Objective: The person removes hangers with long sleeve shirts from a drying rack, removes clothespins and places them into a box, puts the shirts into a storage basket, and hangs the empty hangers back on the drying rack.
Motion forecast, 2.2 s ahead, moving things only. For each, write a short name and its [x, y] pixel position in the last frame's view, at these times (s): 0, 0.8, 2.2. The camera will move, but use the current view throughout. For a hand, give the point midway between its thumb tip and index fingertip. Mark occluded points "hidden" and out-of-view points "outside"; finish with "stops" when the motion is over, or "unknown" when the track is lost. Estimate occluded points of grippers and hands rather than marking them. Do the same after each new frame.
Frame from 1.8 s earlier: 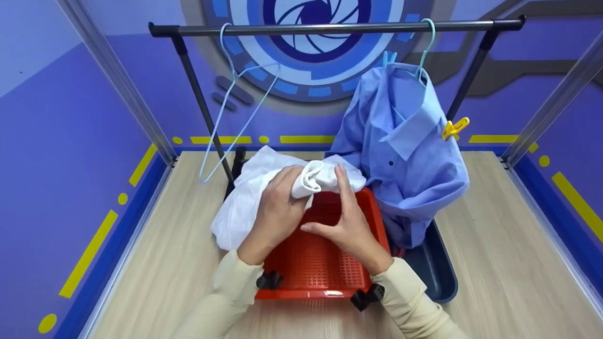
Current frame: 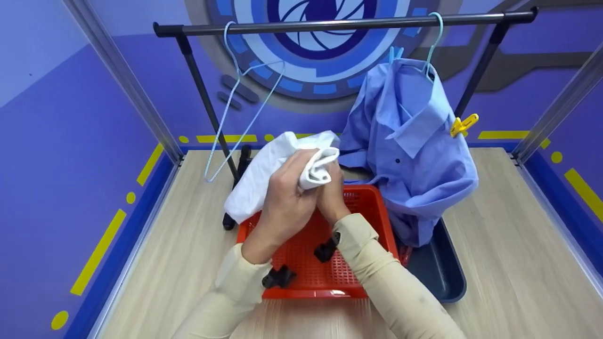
white long sleeve shirt: [281, 160] [299, 149] [305, 131]
left hand: [327, 168] [280, 149] [296, 145]
right hand: [315, 162] [330, 137] [316, 116]

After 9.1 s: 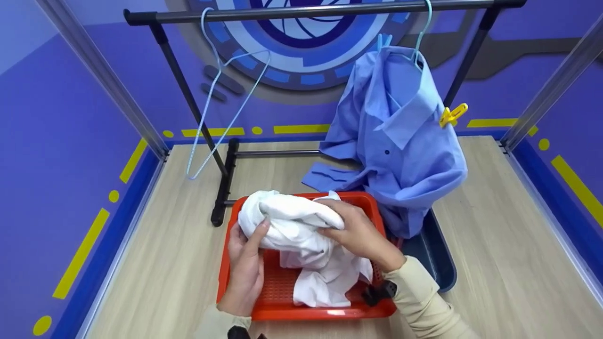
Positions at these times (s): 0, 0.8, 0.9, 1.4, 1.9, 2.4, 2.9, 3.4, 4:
white long sleeve shirt: [300, 232] [308, 253] [307, 253] [303, 254] [301, 237] stops
red plastic basket: [278, 281] [278, 281] [278, 281] [278, 281] [264, 213] [265, 208] [263, 203] [260, 197] [260, 193]
left hand: [263, 220] [270, 263] [268, 261] [280, 276] [281, 292] [277, 285] [274, 277] [270, 269] unknown
right hand: [320, 220] [329, 222] [330, 223] [339, 226] [356, 224] [356, 223] [351, 217] [347, 212] [345, 208]

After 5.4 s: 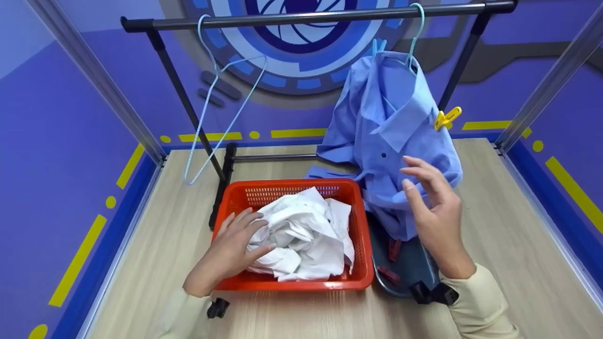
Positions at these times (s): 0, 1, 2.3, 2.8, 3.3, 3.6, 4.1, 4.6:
blue shirt clipped to a hanger: [396, 146] [393, 146] [378, 143] [375, 141] [376, 143] stops
left hand: [275, 239] [325, 215] [365, 181] [376, 163] [371, 151] [364, 148] [360, 139] [359, 135]
right hand: [407, 181] [461, 169] [410, 181] [389, 185] [367, 191] [356, 194] [348, 196] [344, 196]

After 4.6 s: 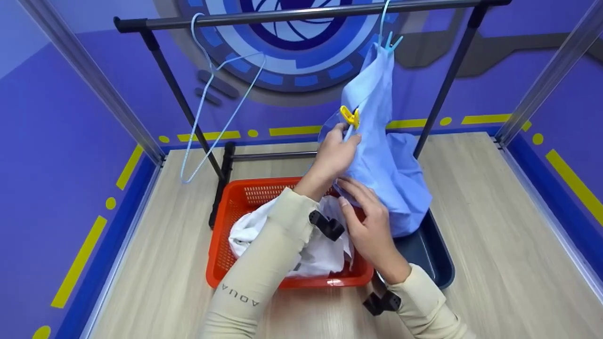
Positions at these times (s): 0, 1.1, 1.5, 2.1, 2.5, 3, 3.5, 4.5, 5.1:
blue shirt clipped to a hanger: [377, 143] [376, 140] [377, 135] [367, 133] [354, 132] [340, 137] [331, 142] [324, 154] [327, 163]
left hand: [357, 132] [357, 132] [353, 127] [334, 128] [318, 131] [300, 147] [287, 156] [272, 181] [273, 191]
right hand: [342, 193] [344, 193] [345, 193] [348, 195] [352, 198] [358, 199] [364, 198] [382, 198] [392, 193]

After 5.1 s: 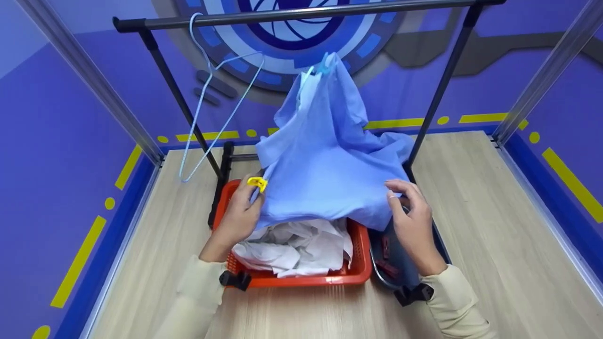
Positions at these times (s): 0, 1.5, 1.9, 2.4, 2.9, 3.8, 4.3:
blue shirt clipped to a hanger: [325, 162] [338, 177] [342, 180] [346, 182] stops
left hand: [272, 190] [279, 207] [282, 212] [284, 217] [285, 223] [290, 228] [291, 229]
right hand: [389, 191] [400, 182] [402, 181] [403, 180] [402, 169] [404, 173] [405, 175]

